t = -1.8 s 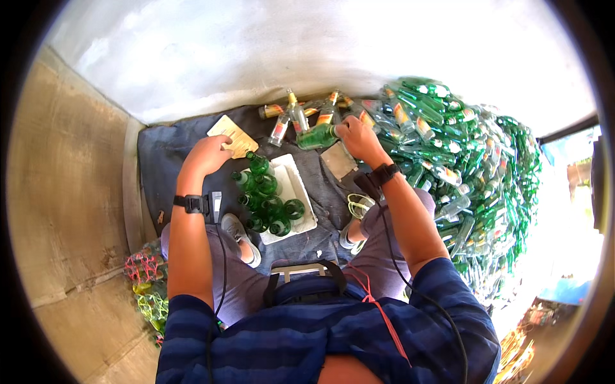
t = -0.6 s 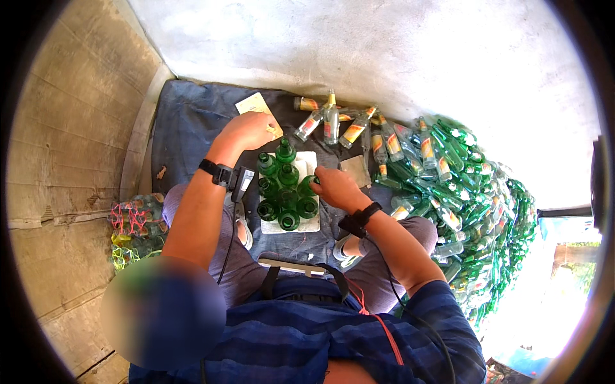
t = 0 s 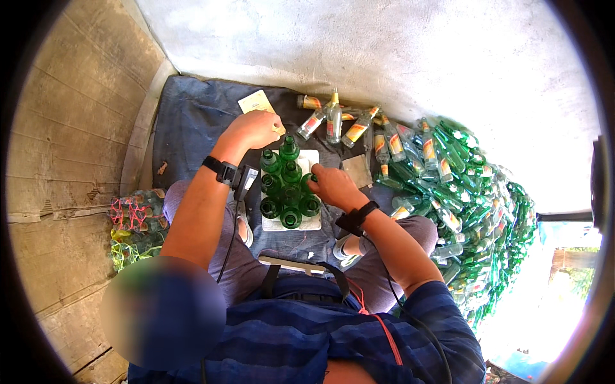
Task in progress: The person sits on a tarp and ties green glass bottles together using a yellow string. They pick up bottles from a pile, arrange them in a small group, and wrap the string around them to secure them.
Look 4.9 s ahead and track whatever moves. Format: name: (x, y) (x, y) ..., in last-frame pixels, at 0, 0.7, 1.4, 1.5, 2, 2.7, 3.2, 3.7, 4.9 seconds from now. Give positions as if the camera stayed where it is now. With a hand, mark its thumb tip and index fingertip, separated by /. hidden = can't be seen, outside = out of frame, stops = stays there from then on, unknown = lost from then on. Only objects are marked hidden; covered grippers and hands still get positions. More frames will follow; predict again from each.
green glass bottle: hidden hidden hidden hidden hidden (465, 135) (465, 135) (469, 138) (375, 116)
left hand: (276, 137)/(277, 125) (275, 137)/(276, 125) (272, 137)/(273, 125) (273, 138)/(272, 126) (276, 136)/(276, 124) (274, 124)/(273, 115) (277, 105)/(275, 102) (282, 107)/(280, 105) (273, 108)/(271, 105)
right hand: (310, 183)/(320, 175) (308, 187)/(315, 174) (337, 169)/(343, 155) (345, 163)/(351, 152) (413, 128)/(408, 131) (449, 139)/(444, 135) (451, 132)/(445, 131) (458, 134)/(454, 135) (403, 124)/(402, 135)

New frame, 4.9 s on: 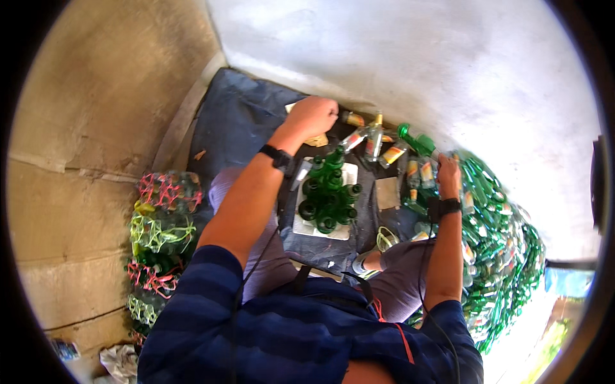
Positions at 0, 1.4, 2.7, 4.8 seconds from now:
green glass bottle: (419, 143) (354, 172) (354, 193) (354, 193)
yellow string: (386, 239) (386, 239) (386, 239) (392, 258)
left hand: (334, 117)/(332, 114) (341, 126)/(338, 124) (335, 133)/(336, 126) (310, 111)/(311, 108)
right hand: (441, 155)/(439, 164) (359, 169)/(369, 166) (485, 183)/(476, 184) (396, 259)/(396, 259)

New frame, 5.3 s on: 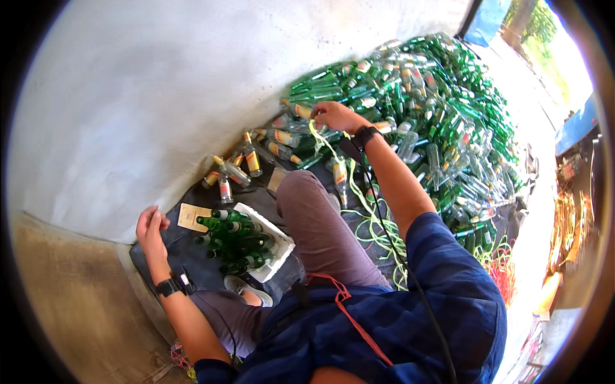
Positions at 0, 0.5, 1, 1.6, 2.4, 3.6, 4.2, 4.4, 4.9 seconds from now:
yellow string: (325, 144) (216, 150) (200, 144) (190, 167) (191, 202) (182, 173) (183, 191) (188, 198) (205, 214)
left hand: (157, 213)/(157, 207) (183, 172)/(171, 151) (170, 170)/(177, 173) (123, 212)/(124, 214) (168, 192)/(173, 187) (126, 213)/(129, 214) (148, 196)/(146, 191) (168, 189)/(170, 185) (183, 185)/(187, 181)
right hand: (318, 121)/(313, 120) (213, 139)/(207, 141) (217, 117)/(213, 116) (259, 126)/(263, 129) (189, 194)/(193, 190) (229, 136)/(232, 135) (203, 171)/(209, 169) (193, 190)/(198, 186) (189, 191)/(191, 186)

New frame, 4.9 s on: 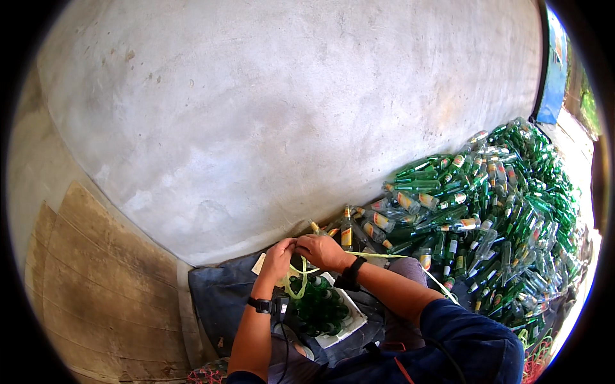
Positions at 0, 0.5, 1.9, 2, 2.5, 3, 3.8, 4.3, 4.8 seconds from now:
yellow string: (297, 274) (301, 262) (270, 240) (270, 245) (290, 269) (296, 276) (265, 240) (258, 237) (253, 246)
left hand: (293, 244)/(296, 241) (288, 243)/(289, 239) (223, 244)/(220, 239) (232, 240)/(230, 236) (292, 240)/(296, 239) (293, 245)/(297, 246) (243, 245)/(245, 240) (189, 260)/(189, 256) (182, 270)/(183, 269)
right hand: (300, 251)/(302, 247) (311, 240)/(312, 237) (329, 222)/(333, 222) (317, 232)/(323, 231) (295, 255)/(295, 250) (297, 254)/(302, 244) (328, 225)/(330, 224) (360, 202)/(362, 202) (364, 200)/(367, 199)

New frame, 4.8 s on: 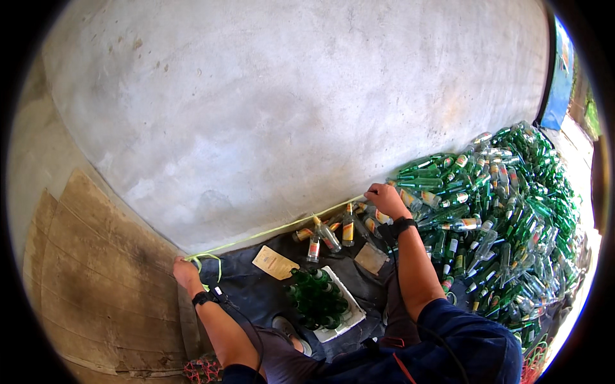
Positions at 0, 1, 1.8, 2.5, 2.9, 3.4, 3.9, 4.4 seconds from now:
yellow string: (255, 236) (299, 223) (293, 236) (250, 226) (251, 233) (260, 239) (308, 248) (280, 235)
left hand: (183, 259)/(184, 259) (293, 229)/(299, 226) (281, 229)/(281, 226) (196, 242)/(197, 240) (178, 253)/(178, 252) (213, 237)/(212, 231) (300, 222)/(304, 222) (261, 224)/(261, 219)
right hand: (368, 194)/(370, 194) (301, 241)/(300, 236) (320, 222)/(320, 221) (357, 194)/(358, 193) (367, 194)/(368, 194) (332, 217)/(335, 216) (303, 229)/(304, 226) (325, 218)/(327, 216)

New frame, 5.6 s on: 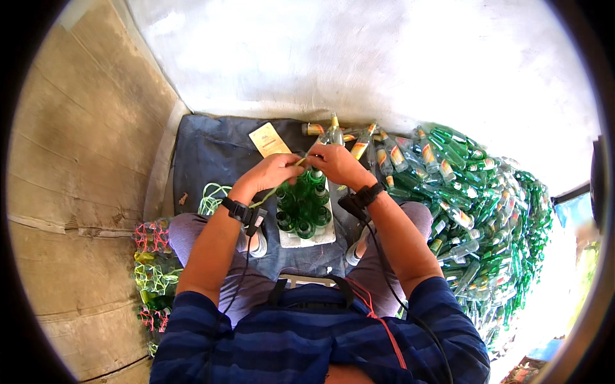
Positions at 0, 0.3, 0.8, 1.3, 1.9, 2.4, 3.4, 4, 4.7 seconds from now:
yellow string: (298, 163) (297, 153) (296, 149) (287, 167) (224, 197) (226, 201) (224, 202) stops
left hand: (301, 166)/(301, 167) (270, 155)/(272, 160) (268, 152)/(270, 156) (271, 174)/(274, 174) (271, 189)/(274, 192) (271, 204)/(273, 199) (290, 237)/(288, 237) (307, 245)/(306, 245) (317, 245)/(317, 249)
right hand: (311, 160)/(315, 160) (336, 155)/(338, 154) (332, 149)/(335, 152) (331, 171)/(334, 174) (328, 189)/(331, 192) (333, 202)/(335, 204) (334, 231)/(336, 230) (328, 240)/(330, 240) (318, 241)/(316, 239)

